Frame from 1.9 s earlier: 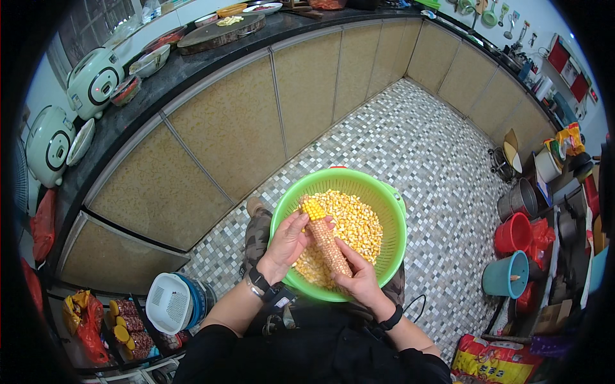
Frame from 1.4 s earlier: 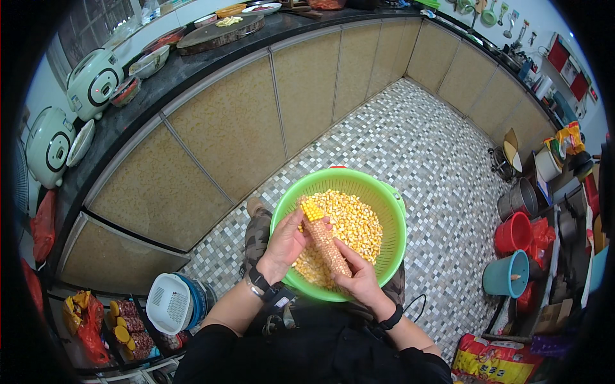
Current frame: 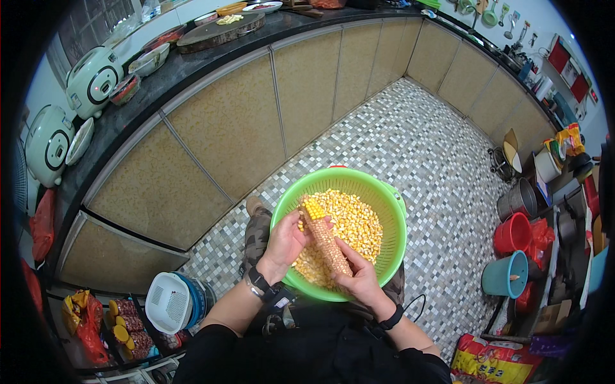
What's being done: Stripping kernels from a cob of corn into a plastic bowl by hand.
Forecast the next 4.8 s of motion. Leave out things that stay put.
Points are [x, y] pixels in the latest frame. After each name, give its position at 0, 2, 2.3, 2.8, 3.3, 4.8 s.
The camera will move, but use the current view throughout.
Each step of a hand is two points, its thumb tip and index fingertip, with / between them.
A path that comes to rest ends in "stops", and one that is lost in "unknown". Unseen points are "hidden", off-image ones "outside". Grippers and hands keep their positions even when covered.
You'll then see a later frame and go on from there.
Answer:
left hand: [298, 209]/[315, 205] [307, 216]/[318, 205] [310, 218]/[320, 206] [310, 219]/[320, 206] [304, 215]/[319, 210] [304, 214]/[320, 207]

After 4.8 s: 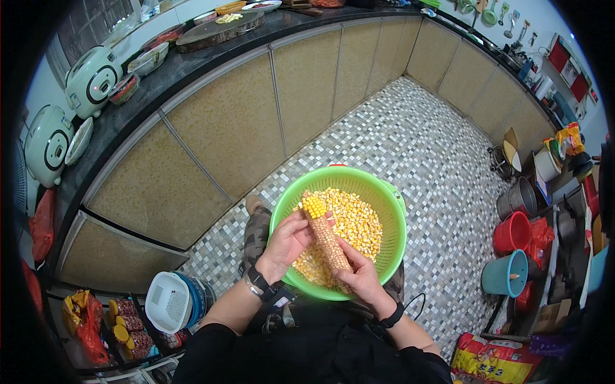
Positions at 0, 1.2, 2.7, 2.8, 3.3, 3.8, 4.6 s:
left hand: [304, 213]/[320, 206] [299, 210]/[317, 206] [291, 204]/[309, 201] [292, 205]/[310, 201] [282, 202]/[311, 201] [290, 205]/[308, 200] [308, 216]/[316, 205]

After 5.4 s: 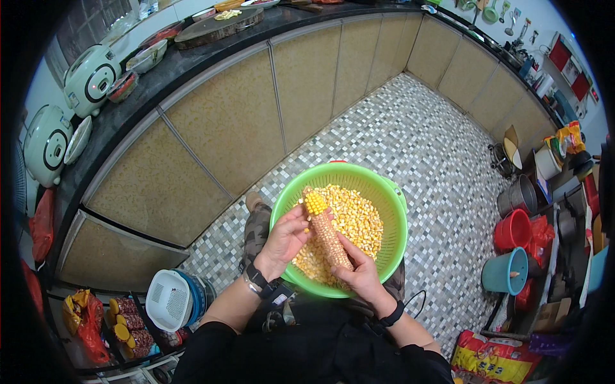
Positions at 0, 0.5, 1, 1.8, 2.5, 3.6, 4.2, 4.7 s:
left hand: [309, 218]/[318, 202] [306, 212]/[317, 204] [303, 212]/[317, 202] [305, 211]/[318, 202] [301, 207]/[316, 203] [293, 204]/[312, 198] [309, 215]/[317, 203] [309, 216]/[318, 203]

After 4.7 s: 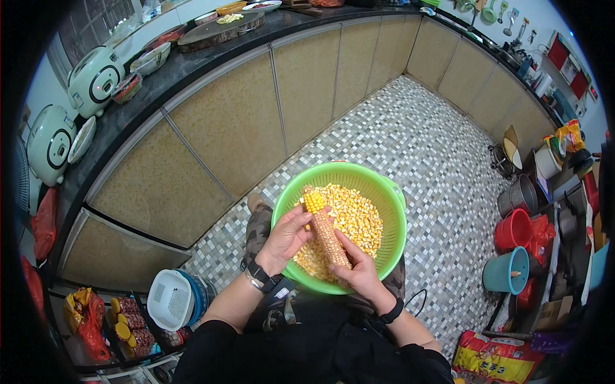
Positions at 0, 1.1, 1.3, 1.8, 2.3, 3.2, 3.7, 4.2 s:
left hand: [310, 214]/[318, 201] [307, 209]/[319, 206] [309, 211]/[319, 204] [300, 205]/[315, 199] [303, 208]/[317, 203] [299, 204]/[314, 201] stops

